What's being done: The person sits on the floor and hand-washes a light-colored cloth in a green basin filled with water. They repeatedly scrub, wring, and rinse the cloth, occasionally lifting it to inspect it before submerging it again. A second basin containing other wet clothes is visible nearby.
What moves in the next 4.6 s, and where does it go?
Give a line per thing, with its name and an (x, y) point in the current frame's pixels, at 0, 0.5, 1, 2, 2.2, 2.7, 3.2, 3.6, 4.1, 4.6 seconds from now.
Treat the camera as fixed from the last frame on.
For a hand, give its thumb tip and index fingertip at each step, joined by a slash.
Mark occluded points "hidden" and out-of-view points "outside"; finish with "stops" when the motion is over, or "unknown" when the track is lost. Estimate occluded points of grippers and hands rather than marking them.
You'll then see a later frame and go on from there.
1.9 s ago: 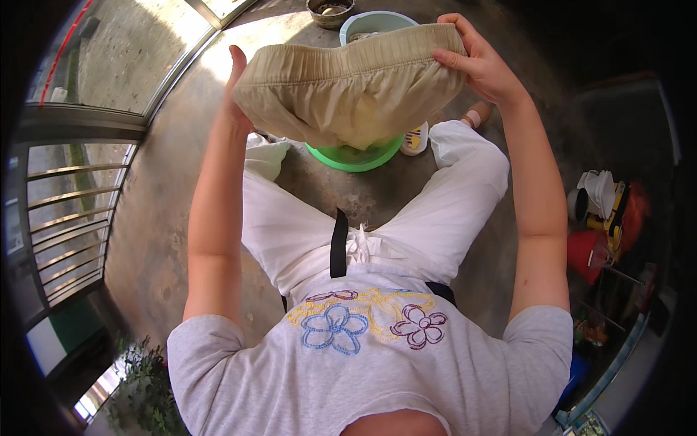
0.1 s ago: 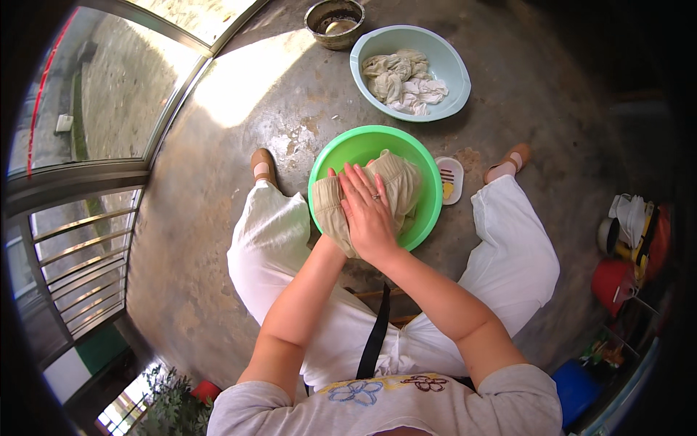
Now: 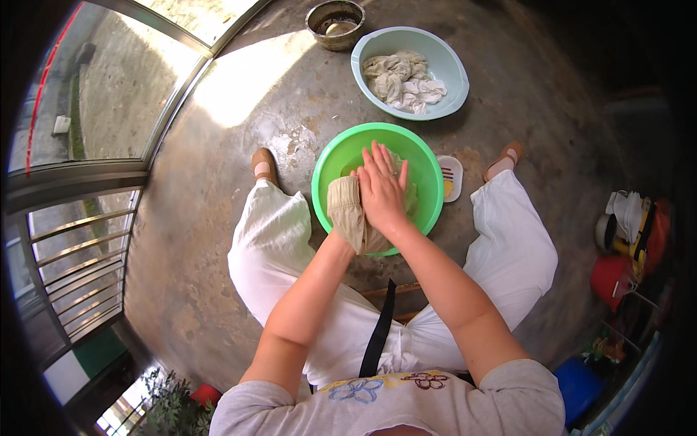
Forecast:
beige shorts: (354, 209) (361, 228) (363, 218) (352, 216) (346, 217) (364, 215) (376, 205) (364, 206) (375, 195) (362, 197)
yellow soap piece: hidden hidden (369, 193) (366, 155) (345, 185) hidden hidden hidden (402, 180) (402, 180)
left hand: (348, 178)/(375, 164) (350, 181)/(379, 171) (344, 177)/(379, 171) (322, 175)/(372, 165) (322, 173)/(371, 162) (355, 195)/(371, 178) (359, 218)/(364, 204) (351, 221)/(355, 199) (334, 190)/(358, 179) (340, 194)/(349, 189)
right hand: (361, 172)/(369, 150) (350, 166)/(372, 142) (406, 139)/(393, 149) (356, 168)/(365, 171) (341, 195)/(353, 196) (375, 189)/(384, 192) (393, 165)/(391, 158) (376, 166)/(372, 163) (356, 208)/(352, 189) (370, 184)/(354, 189)

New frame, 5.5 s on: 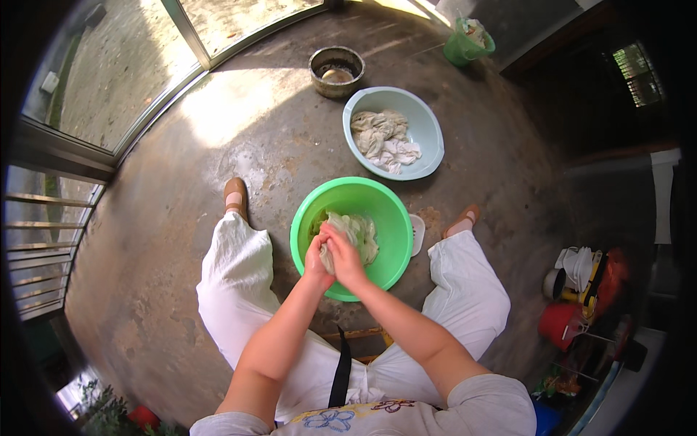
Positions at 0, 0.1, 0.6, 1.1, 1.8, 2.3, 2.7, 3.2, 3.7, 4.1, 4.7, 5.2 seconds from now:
beige shorts: (348, 237) (355, 241) (340, 243) (350, 248) (364, 245) (358, 237) (352, 240) (345, 250) (353, 248) (342, 233) (349, 258) (344, 260)
left hand: (325, 234)/(336, 225) (326, 229)/(341, 222) (341, 236)/(360, 228) (359, 250)/(357, 240) (346, 233)/(352, 222) (331, 219)/(341, 207) (322, 229)/(344, 227) (347, 259)/(348, 229) (337, 251)/(344, 254) (299, 218)/(301, 197) (329, 218)/(365, 217) (328, 217)/(353, 214)
right hand: (333, 240)/(328, 224) (333, 245)/(332, 228) (352, 219)/(364, 207) (366, 203)/(362, 201) (350, 219)/(358, 219) (334, 230)/(341, 229) (369, 214)/(381, 197) (342, 218)/(337, 220) (347, 232)/(346, 232) (363, 259)/(377, 262) (378, 212)/(377, 193) (338, 211)/(352, 188)

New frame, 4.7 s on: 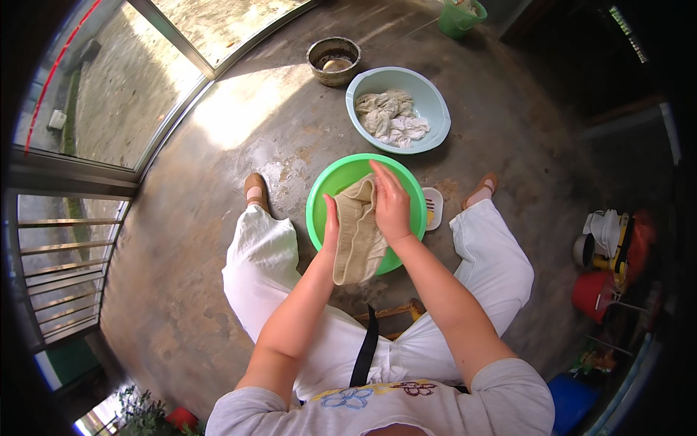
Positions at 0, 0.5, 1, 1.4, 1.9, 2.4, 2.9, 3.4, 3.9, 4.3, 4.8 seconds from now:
beige shorts: (358, 229) (358, 234) (363, 207) (355, 221) (357, 204) (362, 228) (367, 216) (367, 211) (380, 203) (382, 212) (375, 209)
yellow soap piece: hidden hidden hidden hidden hidden hidden (346, 197) (397, 213) (419, 214) hidden hidden
left hand: (335, 193)/(370, 188) (338, 194)/(363, 190) (325, 209)/(343, 191) (336, 199)/(361, 196) (327, 192)/(353, 187) (341, 192)/(367, 188) (323, 193)/(364, 195) (344, 186)/(369, 190) (372, 219)/(361, 180) (372, 221)/(373, 193) (380, 229)/(367, 206)
right hand: (380, 180)/(376, 162) (345, 186)/(357, 164) (333, 242)/(333, 207) (358, 204)/(360, 191) (356, 226)/(353, 213) (351, 193)/(347, 181) (351, 206)/(347, 190) (391, 208)/(389, 197) (428, 211)/(429, 200) (389, 175)/(359, 188) (388, 183)/(389, 180)

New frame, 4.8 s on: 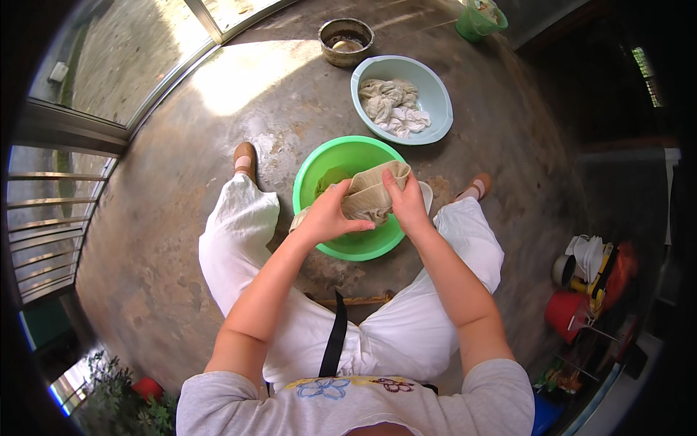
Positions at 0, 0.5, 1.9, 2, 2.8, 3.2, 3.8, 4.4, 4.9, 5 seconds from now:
beige shorts: (368, 194) (352, 191) (360, 192) (352, 196) (358, 187) (369, 187) (337, 194) (358, 192) (341, 190) (340, 197)
left hand: (370, 215)/(360, 189) (329, 169)/(344, 175) (344, 177)/(353, 181) (340, 178)/(354, 185) (346, 167)/(352, 165) (347, 192)/(336, 180) (351, 179)/(364, 188) (359, 192)/(351, 186) (327, 169)/(343, 174) (353, 180)/(364, 190)
right hand: (385, 170)/(387, 167) (345, 183)/(355, 185) (379, 173)/(382, 162) (357, 193)/(365, 187) (364, 196)/(367, 180) (394, 176)/(393, 159) (354, 178)/(362, 189) (372, 197)/(379, 188) (337, 195)/(344, 189) (353, 181)/(366, 191)

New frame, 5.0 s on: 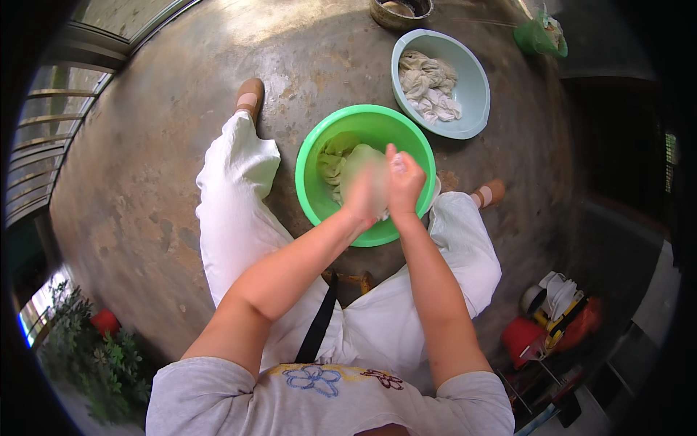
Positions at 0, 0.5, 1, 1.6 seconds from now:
beige shorts: (354, 172) (374, 174) (375, 167) (366, 181)
left hand: (373, 156)/(382, 171) (358, 136)/(377, 148) (354, 143)/(358, 141) (376, 164)/(389, 172)
right hand: (375, 160)/(386, 175) (389, 160)/(395, 147) (389, 166)/(395, 139) (382, 152)/(391, 159)

